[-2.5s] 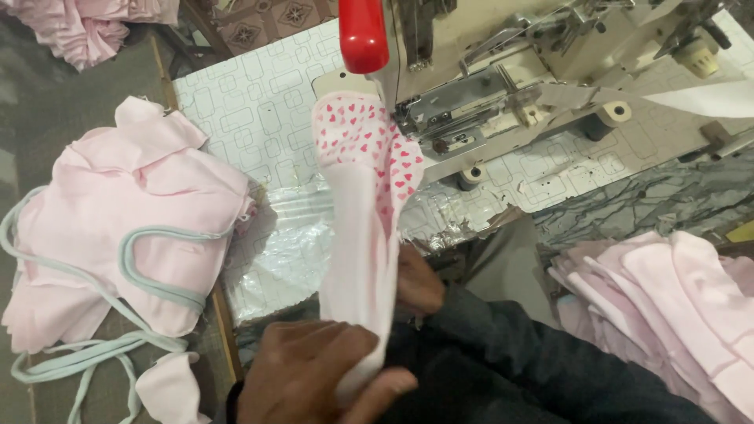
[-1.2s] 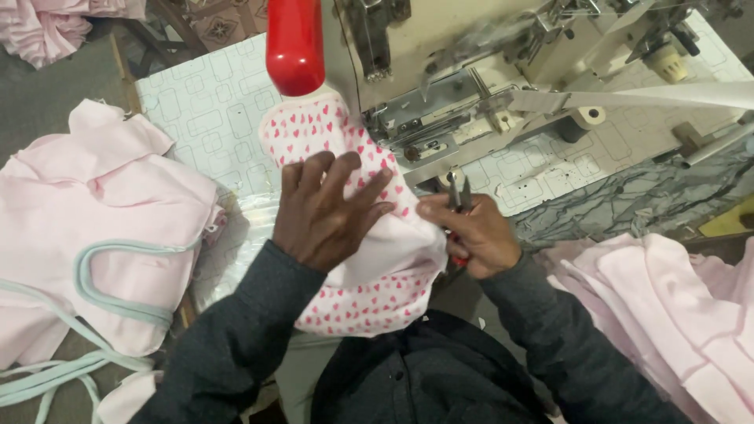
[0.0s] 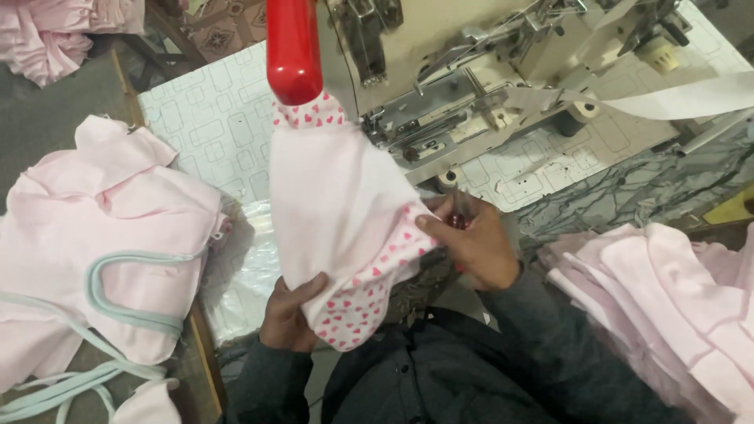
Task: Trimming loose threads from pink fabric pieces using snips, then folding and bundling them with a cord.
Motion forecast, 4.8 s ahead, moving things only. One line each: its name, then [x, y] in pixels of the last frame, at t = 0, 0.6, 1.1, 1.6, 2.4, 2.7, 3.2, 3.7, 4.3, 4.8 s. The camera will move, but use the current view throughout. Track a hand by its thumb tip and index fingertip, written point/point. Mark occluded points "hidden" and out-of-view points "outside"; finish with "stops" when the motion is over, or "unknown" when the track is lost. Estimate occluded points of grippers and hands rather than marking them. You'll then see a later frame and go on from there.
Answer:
pink garment with heart-print hood: [348, 218] [361, 218] [335, 186] [307, 188] [331, 167] [325, 162] [324, 154] [314, 142] [297, 130] [297, 130]
red-handled thread snips: [459, 219] [486, 231] [473, 200] [440, 201] [429, 221] [435, 198] [431, 194] [412, 217] [373, 295] [322, 312]
pale mint fabric cord: [100, 336] [100, 336] [100, 336] [100, 336] [100, 336] [100, 336] [100, 336] [100, 336] [51, 308] [96, 364]
left hand: [331, 265]/[334, 237] [368, 255]/[365, 227] [352, 184]/[306, 145] [262, 225]/[241, 213] [385, 220]/[390, 153] [369, 191]/[355, 162] [382, 189]/[373, 158] [336, 156]/[321, 128] [123, 261]/[113, 233] [200, 301]/[174, 290]
right hand: [416, 219]/[431, 221] [444, 231]/[439, 225] [427, 198]/[429, 186] [408, 185]/[416, 178] [395, 215]/[403, 236] [403, 190]/[408, 212] [403, 182]/[398, 202] [371, 204]/[371, 223] [352, 305]/[346, 312] [299, 323]/[301, 327]

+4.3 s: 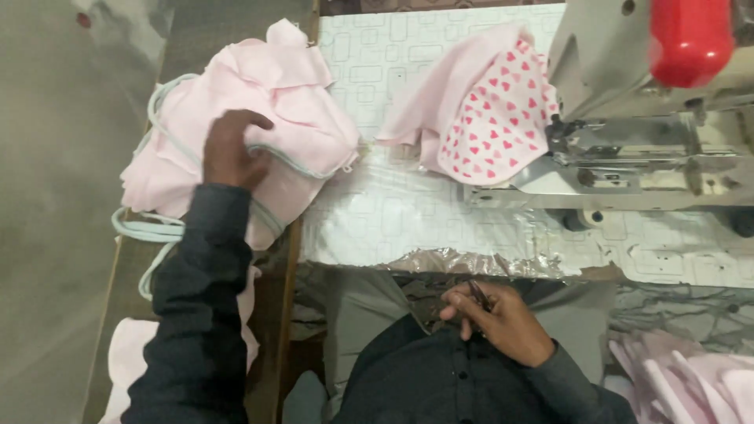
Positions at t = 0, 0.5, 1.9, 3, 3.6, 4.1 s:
red-handled thread snips: [478, 298] [423, 289] hidden hidden [369, 225] hidden
pale mint fabric cord: [218, 177] [222, 238] [164, 243] [285, 222] [318, 223] [161, 232]
stack of pink fabric pieces: [247, 130] [247, 130] [235, 136] [246, 94] [253, 133] [253, 133]
left hand: [275, 163]/[281, 136] [316, 227]/[299, 207] [196, 137]/[213, 145] [220, 108]/[190, 46] [248, 147]/[260, 130] [108, 172]/[99, 175]
right hand: [456, 298]/[442, 301] [400, 288]/[395, 293] [302, 203]/[236, 170] [281, 98]/[287, 90] [334, 236]/[343, 220] [247, 349]/[221, 294]

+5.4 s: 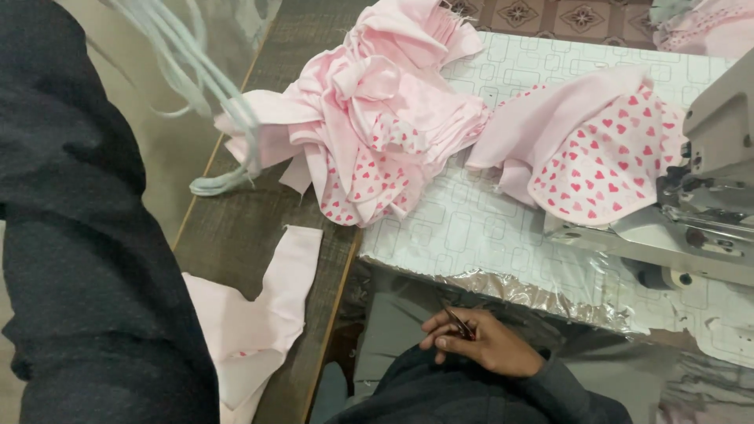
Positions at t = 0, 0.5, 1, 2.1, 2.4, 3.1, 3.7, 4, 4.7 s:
red-handled thread snips: [461, 325] [479, 220] hidden hidden hidden [516, 330] hidden hidden outside
pale mint fabric cord: [218, 94] [271, 135] [337, 185] [540, 300] [493, 301] [441, 329] [621, 368] outside outside
right hand: [438, 338]/[424, 329] [412, 270]/[443, 151] [457, 338]/[438, 314] [575, 311]/[571, 300] [533, 335]/[512, 305] [474, 354]/[472, 295] [608, 411]/[662, 370] outside outside

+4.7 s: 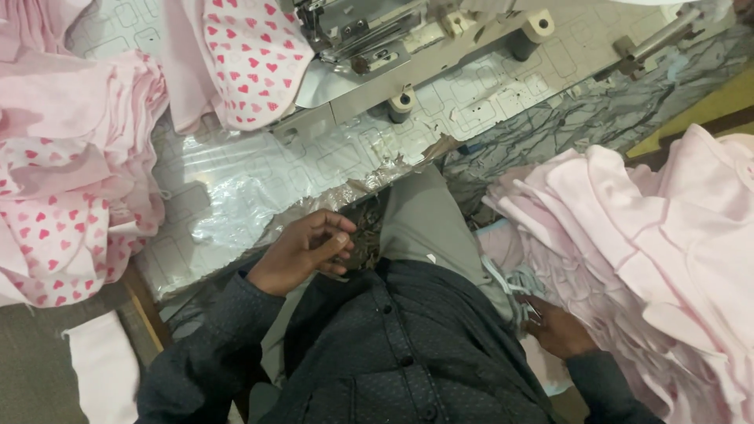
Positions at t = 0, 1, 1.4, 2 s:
red-handled thread snips: [533, 313] hidden hidden [18, 295]
stack of pink fabric pieces: [71, 165] outside outside [18, 174]
left hand: [346, 238]/[351, 232] [29, 256]/[14, 222] outside outside
right hand: [521, 326]/[517, 301] [163, 156]/[76, 115] [46, 159]/[5, 155] [5, 327]/outside

